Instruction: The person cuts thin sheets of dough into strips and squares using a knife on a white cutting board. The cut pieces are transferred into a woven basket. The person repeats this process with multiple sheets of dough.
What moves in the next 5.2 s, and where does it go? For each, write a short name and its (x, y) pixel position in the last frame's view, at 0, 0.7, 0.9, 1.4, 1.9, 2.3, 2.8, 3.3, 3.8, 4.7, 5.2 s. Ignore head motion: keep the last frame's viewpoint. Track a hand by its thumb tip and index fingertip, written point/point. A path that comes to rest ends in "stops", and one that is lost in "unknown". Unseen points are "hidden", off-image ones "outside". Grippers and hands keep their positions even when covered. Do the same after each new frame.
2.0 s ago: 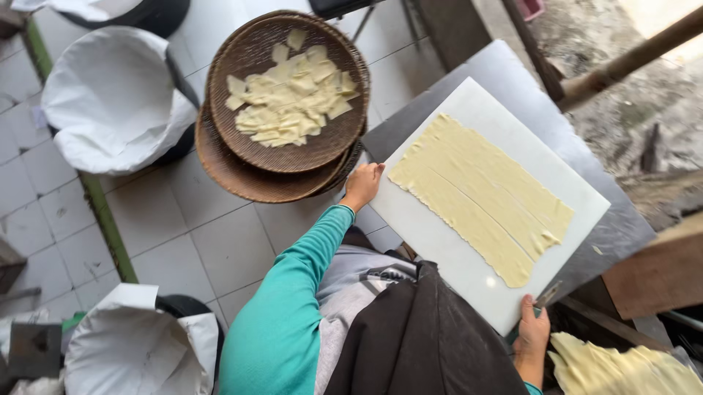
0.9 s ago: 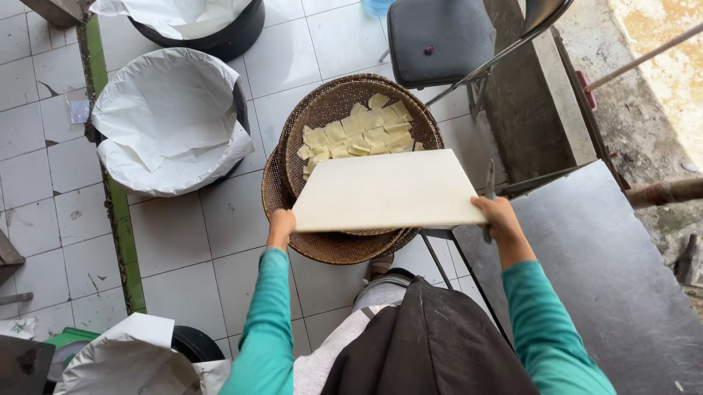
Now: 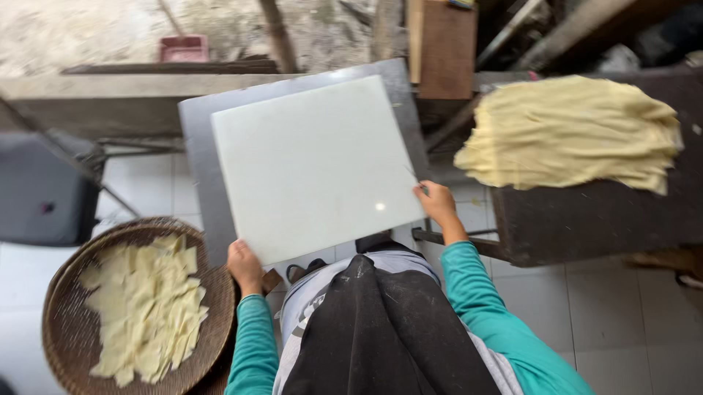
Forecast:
white cutting board: (317, 165) (329, 152) stops
small knife with teal handle: (417, 181) outside outside outside (484, 158) (452, 146) (420, 134) (411, 155) (376, 118) (436, 127) (428, 117)
thin yellow dough sheet: (571, 132) (571, 132) (583, 133) (595, 125) (444, 116) (386, 96) (351, 103) (331, 139) (325, 165) (318, 160) (318, 160)
left hand: (239, 238)/(244, 242) (274, 212)/(266, 205) (311, 175)/(306, 172) (435, 121)/(434, 115) (420, 87)/(437, 75) (363, 87)/(383, 71) (258, 108)/(279, 89) (259, 166)/(256, 163) (320, 166)/(309, 141) (389, 102)/(393, 98) (391, 100)/(396, 93)
right hand: (416, 187)/(422, 186) (675, 147)/(677, 158) (678, 146)/(692, 151) (689, 115)/(698, 116) (471, 143)/(468, 144) (401, 133)/(391, 118) (407, 122)/(407, 124) (401, 154)/(409, 151) (379, 129)/(379, 110) (425, 130)/(407, 123) (423, 122)/(409, 119)

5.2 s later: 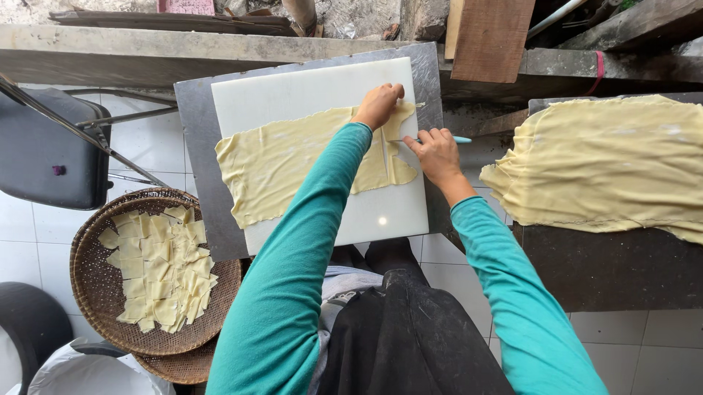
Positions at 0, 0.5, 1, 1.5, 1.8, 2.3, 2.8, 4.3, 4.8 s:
small knife with teal handle: (428, 139) (441, 166) (385, 157) (299, 200) (253, 224) (377, 119) (396, 128) (283, 162) (373, 157)
thin yellow dough sheet: (308, 162) (308, 162) (308, 162) (308, 162) (308, 162) (305, 152) (312, 148) (305, 156) (305, 156)
small dough scrap: (400, 114) (393, 121) (215, 228) hidden hidden hidden hidden hidden hidden
small dough scrap: (401, 167) (401, 167) (368, 174) (177, 284) hidden hidden hidden hidden hidden
left hand: (391, 104)/(398, 97) (390, 120)/(395, 111) (212, 231)/(205, 227) (231, 349)/(225, 352) (226, 293)/(214, 293) (247, 195)/(238, 197) (250, 184)/(230, 171) (266, 194)/(243, 145) (265, 198)/(243, 149)
right hand: (422, 144)/(406, 139) (425, 175)/(437, 162) (376, 165)/(384, 162) (186, 267)/(186, 259) (246, 234)/(248, 220) (368, 129)/(384, 126) (385, 138)/(406, 125) (290, 164)/(278, 161) (390, 160)/(376, 156)

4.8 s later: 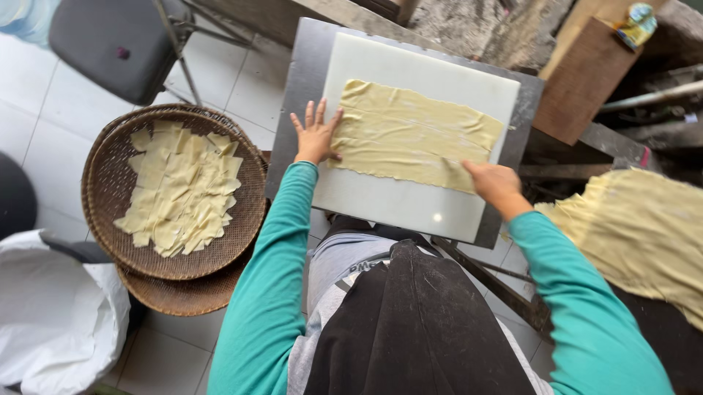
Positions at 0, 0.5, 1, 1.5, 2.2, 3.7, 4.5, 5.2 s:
white cutting board: (415, 136) (415, 136) (415, 136) (415, 136) (415, 136) (415, 136) (415, 136) (431, 140)
small knife with teal handle: (464, 166) (394, 111) (376, 210) (405, 125) (437, 132) (532, 129) (483, 158) (509, 205)
thin yellow dough sheet: (415, 136) (415, 136) (415, 136) (415, 136) (415, 136) (415, 136) (415, 136) (435, 141)
left hand: (341, 166)/(342, 111) (364, 125)/(360, 96) (371, 127)/(369, 101) (393, 130)/(392, 105) (421, 138)/(423, 112) (472, 141)/(471, 112) (479, 140)/(485, 112) (343, 172)/(323, 167)
right hand: (480, 174)/(466, 165) (398, 123)/(399, 108) (369, 242)/(381, 210) (399, 146)/(411, 125) (426, 155)/(443, 131) (523, 139)/(536, 123) (474, 177)/(487, 153) (495, 211)/(504, 209)

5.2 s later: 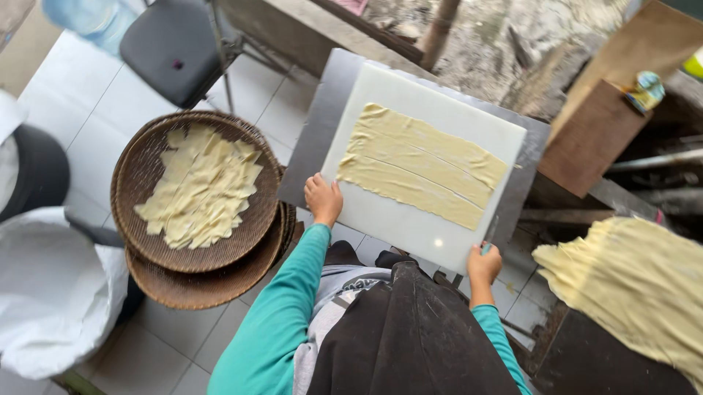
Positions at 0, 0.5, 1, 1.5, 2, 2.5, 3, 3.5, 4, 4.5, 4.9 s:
white cutting board: (418, 165) (330, 195) (241, 229) (297, 192) (409, 176) (406, 166) stops
small knife with teal handle: (488, 237) (434, 198) (280, 147) (413, 199) (516, 254) outside outside (552, 231) (485, 223) (468, 203) (472, 211)
thin yellow dough sheet: (422, 166) (337, 178) (197, 204) (197, 204) (197, 204) hidden hidden hidden hidden hidden hidden
thin yellow dough sheet: (632, 291) (632, 291) (632, 291) (632, 291) (632, 291) (632, 291) (629, 293) (561, 244) (388, 186) (372, 184) (372, 184)
left hand: (333, 182)/(316, 175) (245, 235)/(250, 243) (182, 308)/(192, 309) (217, 260)/(217, 255) (309, 184)/(301, 181) (303, 192)/(292, 182) (360, 185)/(356, 176) (503, 190)/(529, 199) (327, 162)/(344, 155) (312, 143)/(315, 141) (309, 150)/(310, 141)
right hand: (474, 241)/(483, 240) (419, 209)/(422, 203) (283, 165)/(285, 164) (397, 208)/(401, 196) (517, 257)/(522, 256) outside outside (533, 228)/(533, 224) (462, 222)/(489, 226) (453, 213)/(467, 207) (459, 223)/(476, 214)

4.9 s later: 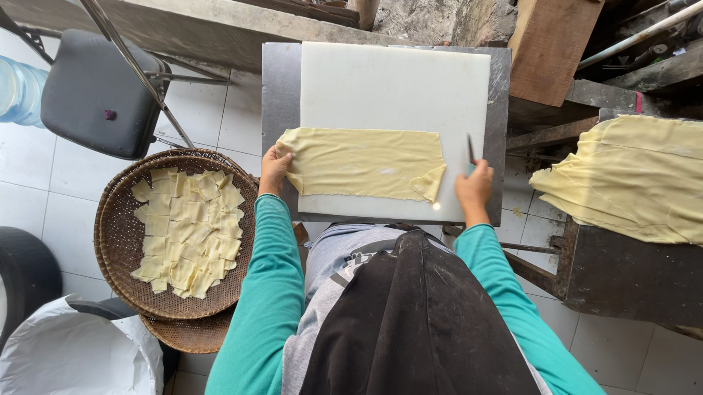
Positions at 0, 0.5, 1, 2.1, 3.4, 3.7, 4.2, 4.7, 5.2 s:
small knife with teal handle: (471, 158) (457, 177) (447, 183) (471, 164) (447, 135) (485, 128) (346, 133) (383, 136) (433, 141)
thin yellow dough sheet: (362, 163) (359, 160) (365, 161) (376, 154) (376, 154) (403, 143) stops
left hand: (291, 151)/(288, 142) (286, 171)/(289, 148) (290, 170)/(294, 147) (407, 172)/(416, 146) (240, 194)/(222, 187) (338, 158)/(337, 143) (310, 173)/(306, 165) (330, 164)/(323, 121) (327, 175)/(321, 127)
right hand: (462, 173)/(476, 159) (449, 187)/(453, 179) (441, 199)/(458, 190) (467, 175)/(474, 159) (439, 145)/(452, 144) (476, 138)/(490, 137) (354, 137)/(341, 130) (399, 137)/(382, 134) (438, 142)/(426, 136)

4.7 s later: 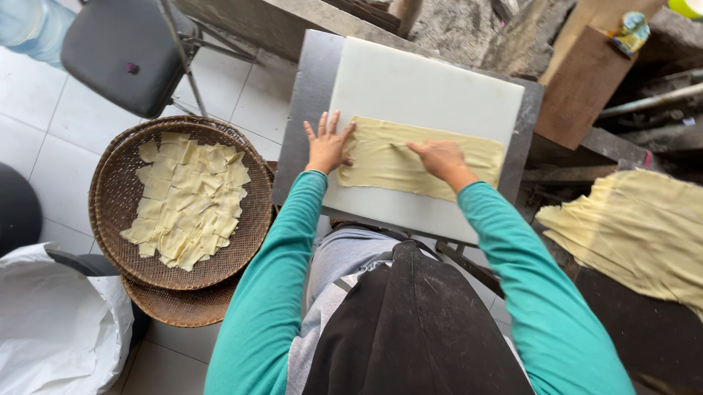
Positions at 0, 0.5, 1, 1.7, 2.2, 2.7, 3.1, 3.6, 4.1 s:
small knife with teal handle: (410, 148) (460, 163) (423, 164) (380, 130) (390, 203) (408, 213) (445, 137) (489, 160) (481, 246)
left hand: (351, 166)/(353, 123) (346, 176)/(350, 128) (342, 176)/(344, 127) (366, 141)/(366, 116) (372, 144)/(371, 121) (404, 161)/(406, 136) (425, 160)/(426, 135) (463, 167)/(467, 141) (457, 166)/(458, 142)
right hand: (426, 152)/(409, 147) (465, 165)/(453, 156) (443, 171)/(426, 164) (380, 142)/(385, 121) (390, 220)/(395, 195) (401, 236)/(410, 210) (438, 159)/(450, 136) (481, 176)/(496, 155) (472, 256)/(488, 241)

